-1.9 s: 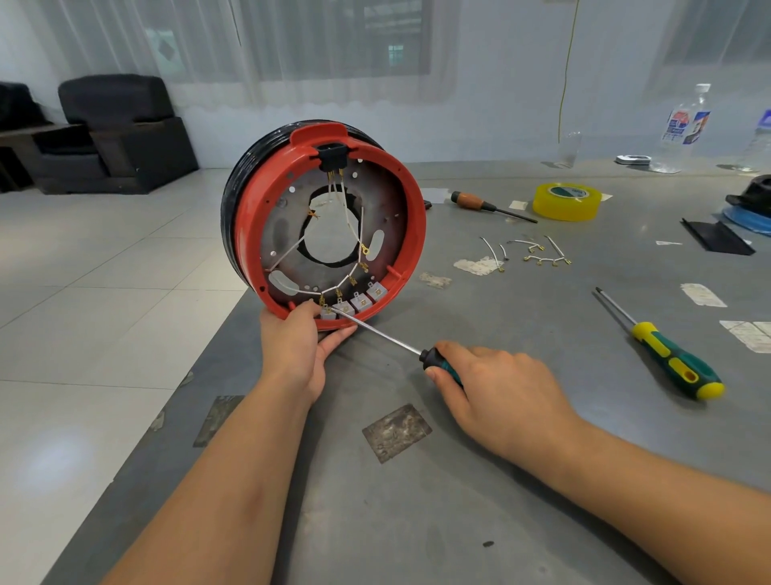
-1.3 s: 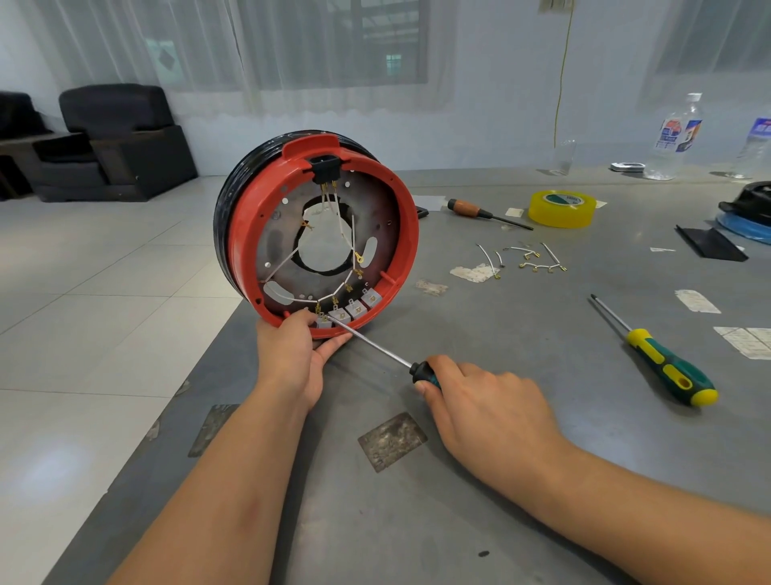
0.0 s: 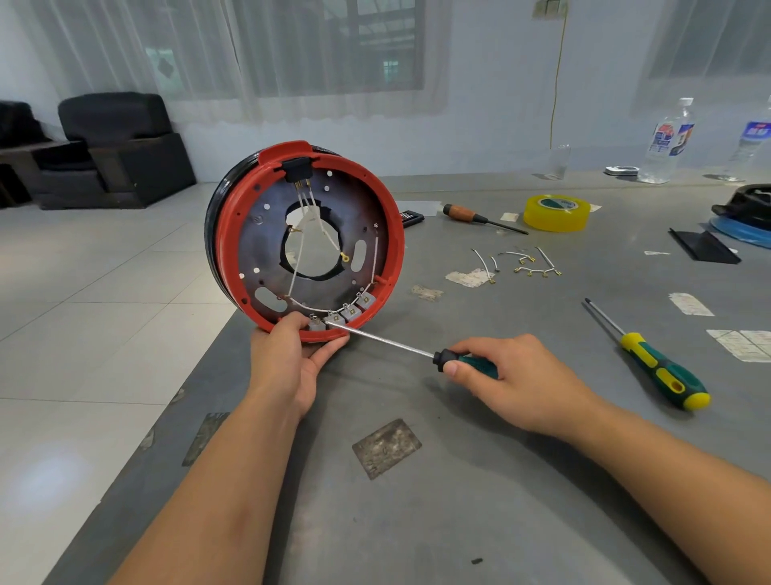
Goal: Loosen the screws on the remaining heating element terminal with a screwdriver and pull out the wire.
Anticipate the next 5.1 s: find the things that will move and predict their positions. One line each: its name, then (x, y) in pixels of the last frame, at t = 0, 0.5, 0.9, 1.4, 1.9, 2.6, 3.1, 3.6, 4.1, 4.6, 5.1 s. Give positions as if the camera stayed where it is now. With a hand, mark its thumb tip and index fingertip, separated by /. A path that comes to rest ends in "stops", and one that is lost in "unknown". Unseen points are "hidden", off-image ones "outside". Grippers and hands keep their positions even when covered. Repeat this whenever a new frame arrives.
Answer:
round red and black cooker base: (306, 241) (322, 240) (331, 240) (367, 247) (379, 248) (383, 273) (382, 280) (380, 280) stops
teal-handled screwdriver: (434, 356) (469, 353) (526, 319) (554, 332) (561, 335) stops
long white wire with brass terminals: (328, 311) (338, 312) (348, 314) (376, 318) (394, 317) (420, 325) (425, 329) (424, 329) (425, 329) (446, 279) (462, 311)
left hand: (309, 327)/(305, 312) (316, 309)/(292, 302) (329, 299)/(303, 304) (360, 300)/(341, 305) (368, 291)/(366, 300) (361, 296)/(364, 274) (397, 333)/(393, 327) (396, 329)/(388, 328) (392, 328)/(383, 331) (400, 308)/(402, 309) (423, 318)/(420, 319)
right hand: (448, 362)/(443, 359) (486, 354)/(474, 340) (531, 323)/(542, 329) (561, 343)/(568, 343) (424, 306)/(427, 291) (451, 301)/(450, 290) (459, 300)/(452, 293) (457, 300)/(452, 292) (456, 301)/(451, 295) (454, 299)/(447, 297) (453, 297)/(458, 296)

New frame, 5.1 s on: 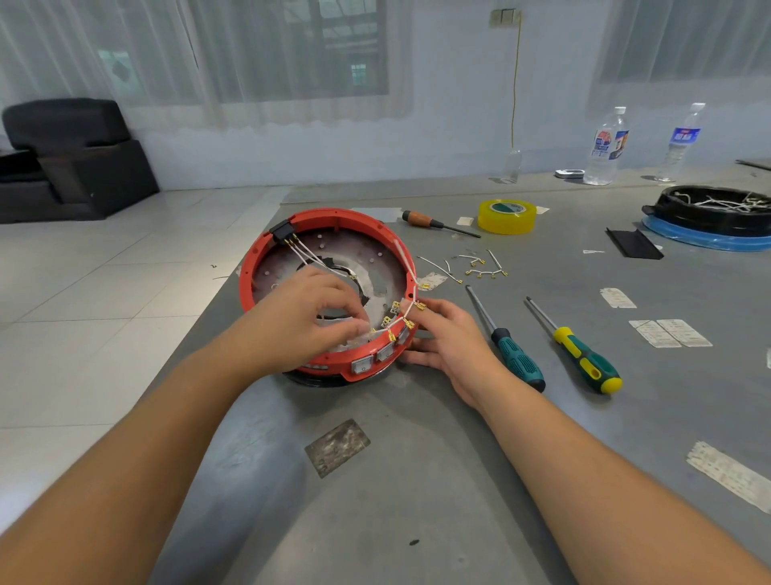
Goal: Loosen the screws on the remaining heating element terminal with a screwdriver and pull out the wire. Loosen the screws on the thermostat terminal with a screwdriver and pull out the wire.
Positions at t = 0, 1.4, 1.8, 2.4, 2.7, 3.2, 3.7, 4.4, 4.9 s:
round red and black cooker base: (329, 296) (349, 283) (353, 287) (344, 270) (345, 268) (333, 270) (311, 268) (305, 266) (308, 261)
teal-handled screwdriver: (498, 333) (498, 333) (498, 333) (498, 333) (498, 333) (498, 333) (495, 334) (429, 291) (419, 329)
long white wire with brass terminals: (402, 317) (406, 226) (392, 217) (355, 195) (354, 191) (342, 194) (320, 193) (315, 192) (319, 187)
left hand: (367, 326)/(365, 326) (303, 300)/(306, 304) (300, 300)/(314, 326) (328, 324)/(323, 327) (332, 326)/(330, 326) (317, 324)/(287, 319) (299, 319)/(265, 317) (287, 317)/(265, 310) (287, 325)/(278, 310)
right hand: (398, 304)/(406, 301) (369, 314)/(397, 295) (405, 302)/(438, 286) (382, 321)/(400, 289) (385, 323)/(396, 287) (409, 312)/(418, 297) (486, 344)/(505, 336) (436, 302)/(424, 287) (427, 329)/(425, 328)

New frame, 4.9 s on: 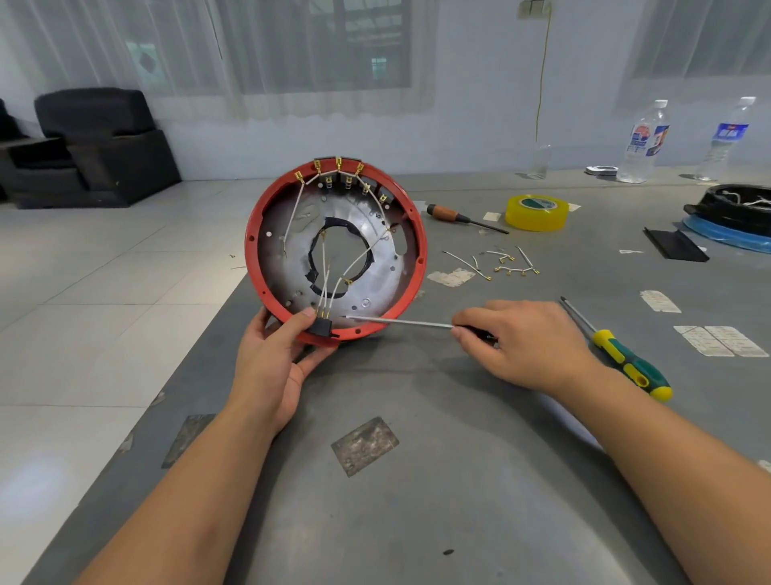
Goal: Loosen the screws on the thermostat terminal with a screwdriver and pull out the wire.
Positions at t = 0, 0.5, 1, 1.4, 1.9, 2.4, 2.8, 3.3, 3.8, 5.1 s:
round red and black cooker base: (336, 251) (354, 249) (343, 251) (346, 252) (327, 251) (312, 250) (324, 251) (335, 250) (320, 250) (325, 252)
teal-handled screwdriver: (453, 326) (453, 328) (446, 329) (446, 330) (433, 342) (423, 343) (435, 340) (439, 339) (430, 346) (446, 335)
long white wire with brass terminals: (351, 174) (385, 180) (351, 178) (355, 179) (327, 179) (290, 176) (307, 182) (326, 180) (304, 182) (301, 219)
left hand: (313, 316)/(304, 301) (325, 319)/(304, 293) (320, 319)/(301, 304) (320, 320)/(305, 305) (313, 317)/(298, 307) (309, 314)/(293, 312) (313, 316)/(294, 311) (318, 320)/(300, 307) (311, 317)/(296, 309) (313, 314)/(285, 308)
right hand: (461, 325)/(456, 324) (458, 327)/(452, 325) (454, 329)/(450, 327) (455, 328)/(451, 329) (442, 341)/(446, 347) (430, 344)/(439, 348) (443, 339)/(443, 338) (448, 337)/(448, 338) (437, 347)/(441, 347) (452, 337)/(446, 334)

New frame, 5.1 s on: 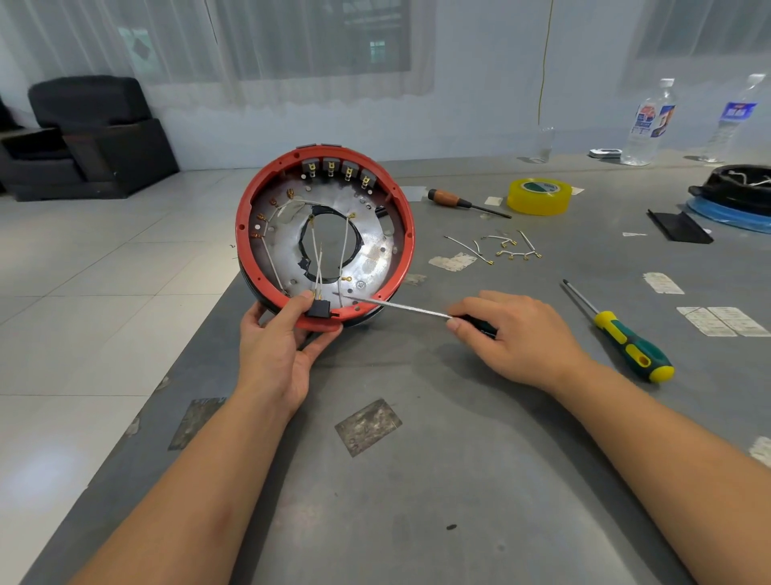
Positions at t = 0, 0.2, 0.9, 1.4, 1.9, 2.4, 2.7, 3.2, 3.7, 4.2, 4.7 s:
round red and black cooker base: (325, 236) (325, 237) (339, 236) (345, 237) (354, 239) (347, 244) (350, 252) (355, 278) (351, 298) stops
teal-handled screwdriver: (448, 317) (456, 338) (451, 353) stops
long white wire with brass terminals: (301, 203) (302, 201) (316, 199) (329, 198) (336, 205) (350, 179) (418, 126) (430, 192) (429, 208) (463, 206) (477, 258)
left hand: (314, 298)/(287, 294) (314, 297)/(287, 292) (320, 297)/(290, 288) (325, 298)/(292, 286) (332, 296)/(293, 285) (325, 291)/(297, 294) (320, 285)/(297, 294) (306, 276)/(289, 265) (292, 289)/(301, 318) (381, 274)/(387, 277) (384, 252)/(396, 265)
right hand: (454, 319)/(448, 317) (458, 340)/(449, 333) (447, 363)/(445, 341) (401, 242)/(401, 234) (379, 212)/(380, 205) (400, 199)/(402, 202) (448, 174)/(448, 184) (441, 241)/(436, 245) (430, 252)/(426, 253) (441, 253)/(441, 252) (413, 280)/(416, 276)

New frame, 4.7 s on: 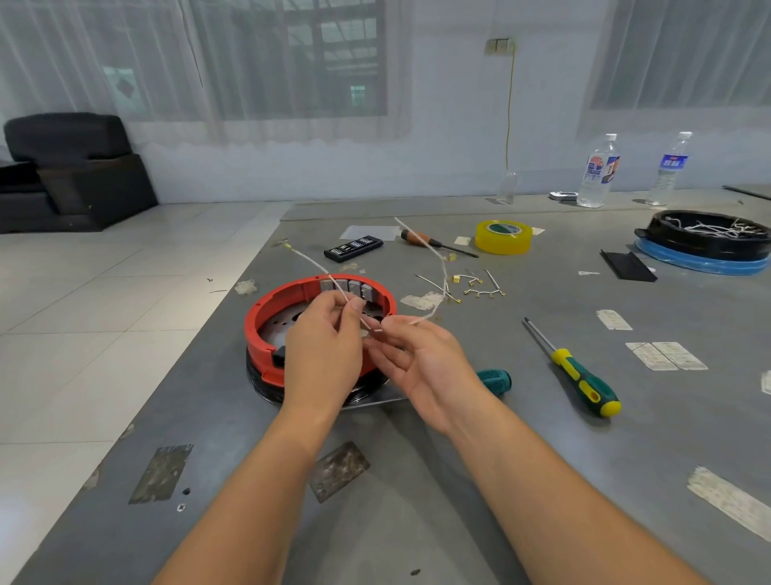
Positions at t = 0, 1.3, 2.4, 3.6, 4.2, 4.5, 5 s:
round red and black cooker base: (322, 339) (322, 339) (322, 339) (322, 339) (322, 339) (325, 335) (337, 307)
long white wire with brass terminals: (438, 304) (399, 340) (445, 282) (446, 290) (457, 294) stops
left hand: (352, 299)/(363, 311) (369, 338)/(367, 338) (369, 346)/(368, 336) (370, 350)/(369, 335) (373, 354)/(368, 337) (302, 321)/(302, 305) (287, 317)/(245, 303)
right hand: (379, 325)/(383, 320) (425, 314)/(428, 314) (471, 283)/(467, 279) (460, 300)/(450, 301) (401, 296)/(408, 325) (369, 309)/(389, 339) (397, 309)/(394, 325)

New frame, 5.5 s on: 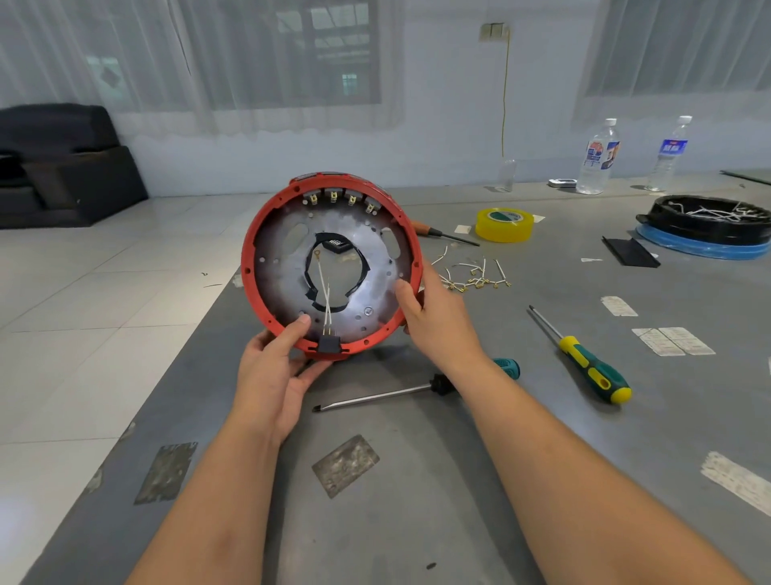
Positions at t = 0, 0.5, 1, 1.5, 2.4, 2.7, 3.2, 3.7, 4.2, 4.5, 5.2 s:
round red and black cooker base: (333, 265) (317, 265) (318, 264) (316, 264) (337, 267) (339, 268) (330, 265) (326, 264) (328, 265) (321, 262) (329, 265)
teal-handled screwdriver: (425, 386) (425, 386) (425, 387) (439, 353) (432, 338) (433, 336) (429, 344) (427, 356) (425, 362) (421, 361) (433, 356)
left hand: (312, 322)/(299, 324) (309, 318)/(298, 323) (309, 315)/(289, 319) (310, 328)/(282, 322) (313, 343)/(306, 327) (319, 347)/(308, 331) (318, 344)/(300, 328) stops
right hand: (401, 279)/(405, 259) (427, 356)/(435, 346) (424, 386)/(438, 378) (436, 356)/(449, 351) (440, 332)/(446, 335) (438, 329)/(448, 333) (434, 343)/(438, 343) (432, 354)/(440, 356) (429, 364)/(442, 363) (426, 361)/(439, 362) (438, 356)/(446, 357)

